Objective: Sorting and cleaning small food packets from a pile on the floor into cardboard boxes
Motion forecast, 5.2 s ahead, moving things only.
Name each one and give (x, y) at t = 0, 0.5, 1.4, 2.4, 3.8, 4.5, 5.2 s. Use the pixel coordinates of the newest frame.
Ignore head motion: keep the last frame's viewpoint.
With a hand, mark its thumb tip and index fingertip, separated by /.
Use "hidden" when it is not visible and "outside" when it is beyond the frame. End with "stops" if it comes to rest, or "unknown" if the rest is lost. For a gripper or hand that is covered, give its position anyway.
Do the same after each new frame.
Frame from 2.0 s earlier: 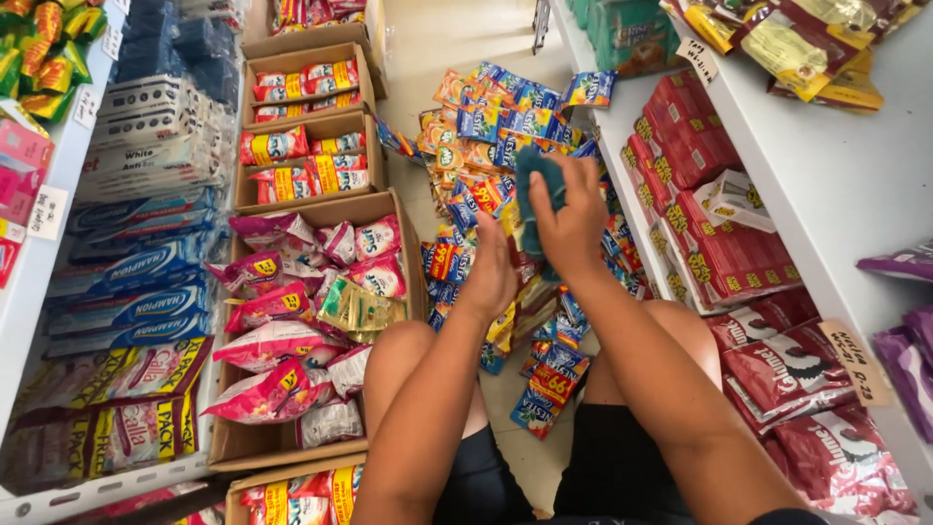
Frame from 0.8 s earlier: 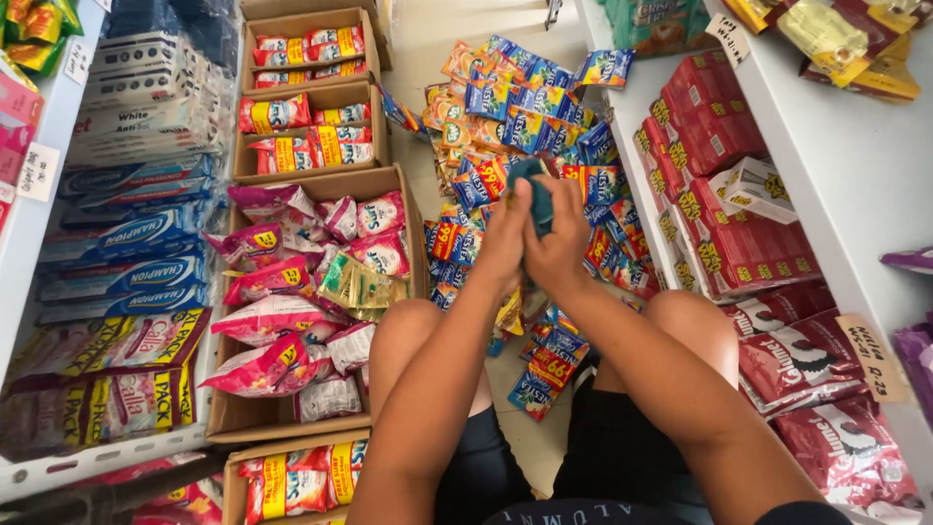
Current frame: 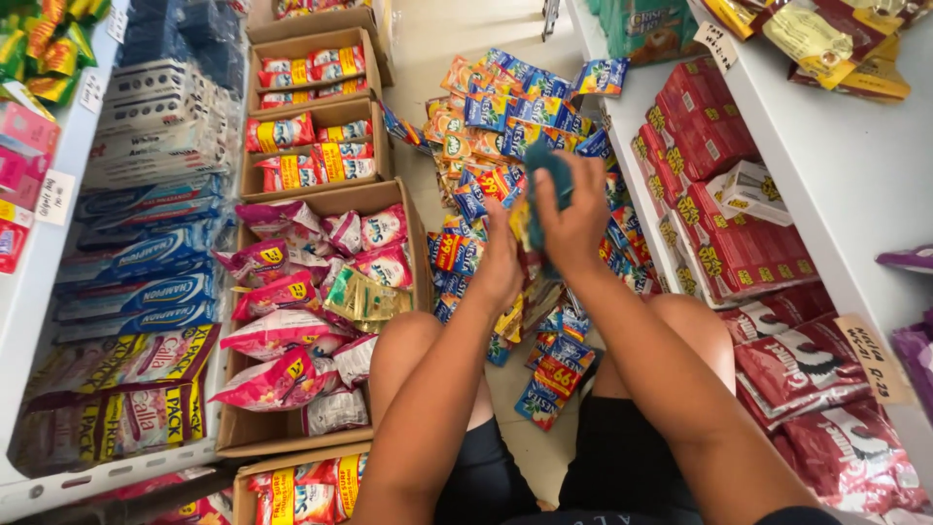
teal cleaning cloth: (545, 182) (502, 237) (544, 235) (611, 207) (581, 215) (552, 289) (671, 209)
maroon and yellow sauce sachet strip: (525, 255) (497, 197) (517, 175) (556, 224) (535, 189) (453, 212) (588, 239)
left hand: (488, 193)/(553, 171) (483, 189)/(481, 169) (522, 132)/(541, 128) (548, 232)/(552, 194) (526, 161)/(532, 155) (356, 131)/(372, 137) (524, 215)/(478, 240)
right hand: (540, 174)/(551, 155) (487, 244)/(496, 217) (526, 216)/(539, 202) (607, 164)/(621, 160) (573, 187)/(581, 180) (533, 279)/(534, 267) (646, 201)/(646, 175)

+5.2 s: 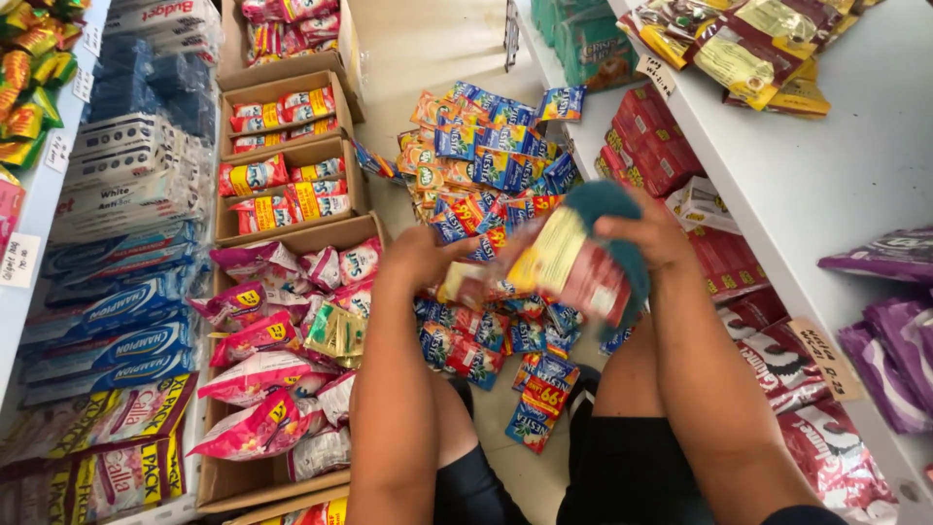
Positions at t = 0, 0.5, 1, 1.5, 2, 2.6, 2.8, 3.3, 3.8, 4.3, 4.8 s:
teal cleaning cloth: (612, 233) (584, 217) (561, 227) (565, 211) (564, 225) (504, 269) (542, 257) (564, 231) (525, 258) (533, 256) (526, 263)
maroon and yellow sauce sachet strip: (542, 265) (537, 284) (525, 264) (490, 203) (508, 194) (381, 168) (478, 247) (507, 235) (463, 246) (465, 240) (474, 241)
left hand: (482, 247)/(443, 272) (543, 283)/(542, 244) (533, 250)/(517, 244) (482, 181)/(468, 201) (529, 238)/(512, 217) (304, 161)/(330, 138) (375, 188)/(413, 173) (431, 199)/(496, 193) (410, 193)/(446, 190) (335, 179)/(413, 175) (450, 202)/(455, 194)
right hand: (589, 227)/(587, 204) (556, 212)/(566, 203) (537, 210)/(554, 217) (589, 167)/(570, 164) (537, 212)/(545, 194) (473, 271)/(475, 258) (511, 244)/(516, 226) (538, 214)/(544, 197) (502, 262)/(499, 234) (504, 247)/(503, 226) (500, 259)/(507, 235)

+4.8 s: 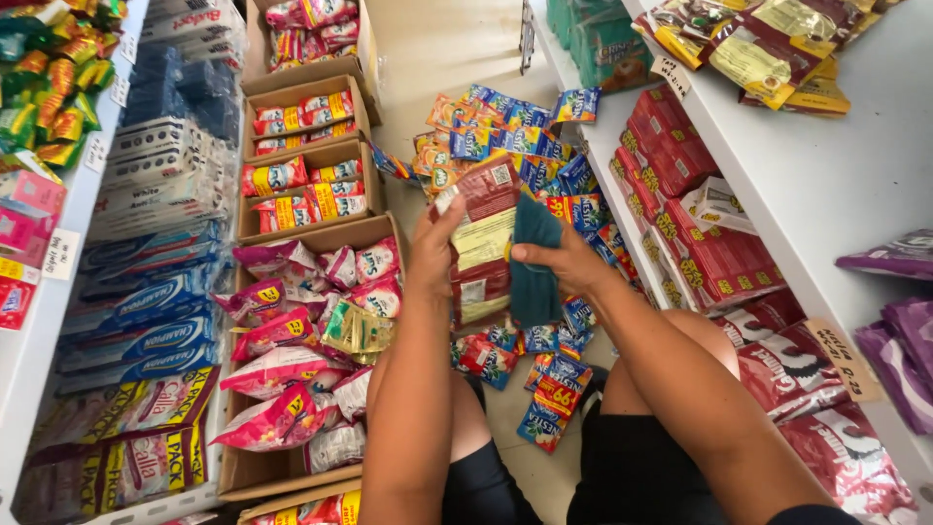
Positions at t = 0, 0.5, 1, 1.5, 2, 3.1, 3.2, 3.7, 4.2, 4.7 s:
teal cleaning cloth: (534, 262) (516, 304) (549, 304) (564, 290) (578, 281) (646, 250) (655, 244) (667, 202) (592, 221) (584, 231)
maroon and yellow sauce sachet strip: (483, 241) (422, 271) (401, 262) (412, 256) (433, 259) (609, 229) (611, 223) (607, 263) (540, 274) (488, 255)
left hand: (459, 202)/(464, 194) (339, 196)/(345, 191) (278, 215)/(289, 210) (278, 212)/(293, 202) (280, 214)/(303, 193) (582, 350)/(583, 326) (594, 359)/(593, 340) (562, 356)/(569, 337) (502, 276)/(511, 277) (478, 211)/(479, 218)
right hand: (508, 259)/(515, 235) (491, 309)/(489, 293) (519, 314)/(517, 301) (538, 293)/(537, 287) (567, 306)/(597, 293) (707, 198)/(664, 220) (723, 177)/(664, 204) (713, 137)/(700, 150) (591, 187)/(604, 186) (573, 199)/(585, 187)

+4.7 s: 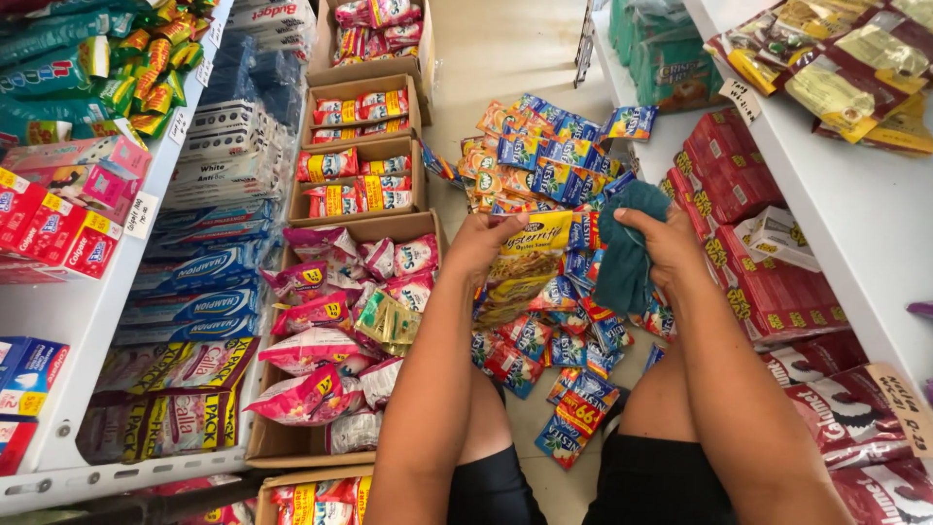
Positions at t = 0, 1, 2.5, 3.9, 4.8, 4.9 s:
teal cleaning cloth: (627, 248) (614, 250) (575, 264) (613, 332) stops
maroon and yellow sauce sachet strip: (525, 262) (532, 266) (526, 240) (576, 299) (673, 156) (768, 79)
left hand: (521, 218)/(520, 225) (526, 220)/(520, 228) (516, 201)/(501, 202) (595, 364)/(549, 369) (465, 219)/(471, 209) (471, 224)/(477, 212)
right hand: (618, 216)/(632, 204) (601, 224)/(611, 221) (549, 262)/(556, 248) (575, 280)/(562, 267) (674, 153)/(675, 88) (787, 75)/(797, 27)

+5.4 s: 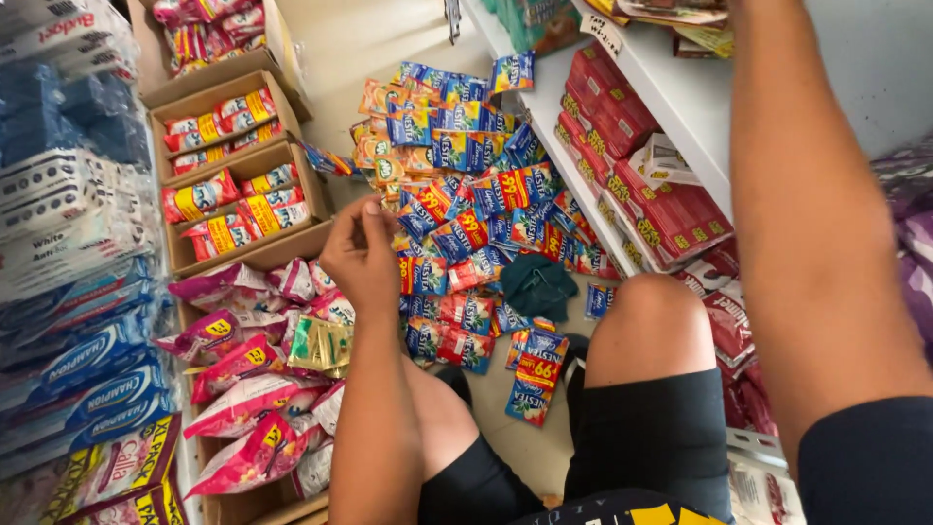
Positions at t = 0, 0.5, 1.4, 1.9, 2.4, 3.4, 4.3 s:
teal cleaning cloth: (536, 286) (536, 286) (462, 190) (503, 243) (522, 242) (476, 273) (494, 261)
maroon and yellow sauce sachet strip: (636, 8) (662, 9) stops
maroon and yellow sauce sachet strip: hidden hidden hidden hidden (351, 209) (435, 250) (453, 256)
left hand: (368, 207)/(380, 199) (306, 223)/(286, 208) (364, 223)/(362, 226) (386, 256)/(375, 262) (382, 232)/(386, 246) (395, 219)/(387, 229) (422, 197)/(456, 213)
right hand: (627, 21)/outside (507, 229)/(532, 201) (511, 194)/(497, 168) (559, 251)/(539, 228) (578, 246)/(556, 232) (473, 236)/(472, 240) (491, 210)/(489, 206)

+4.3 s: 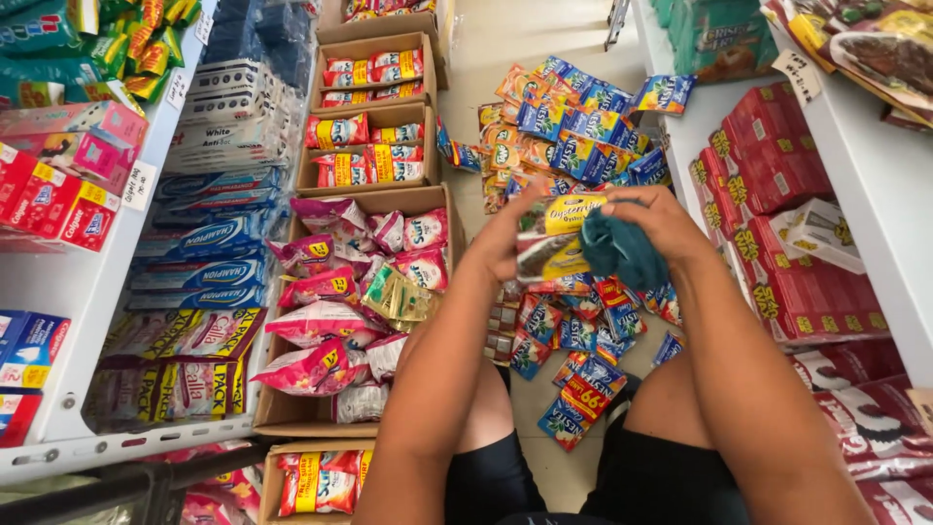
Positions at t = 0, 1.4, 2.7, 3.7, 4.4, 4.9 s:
teal cleaning cloth: (624, 248) (654, 208) (555, 236) (633, 239) (631, 258) (580, 211)
maroon and yellow sauce sachet strip: (547, 245) (565, 225) (529, 213) (545, 231) (536, 222) (549, 241)
left hand: (540, 179)/(563, 206) (491, 166)/(578, 181) (505, 175)/(573, 187) (508, 169)/(579, 182) (442, 156)/(544, 139) (479, 185)/(583, 182)
right hand: (602, 213)/(600, 209) (642, 157)/(657, 166) (542, 223)/(551, 204) (606, 186)/(608, 184) (604, 229)/(598, 213) (577, 176)/(589, 170)

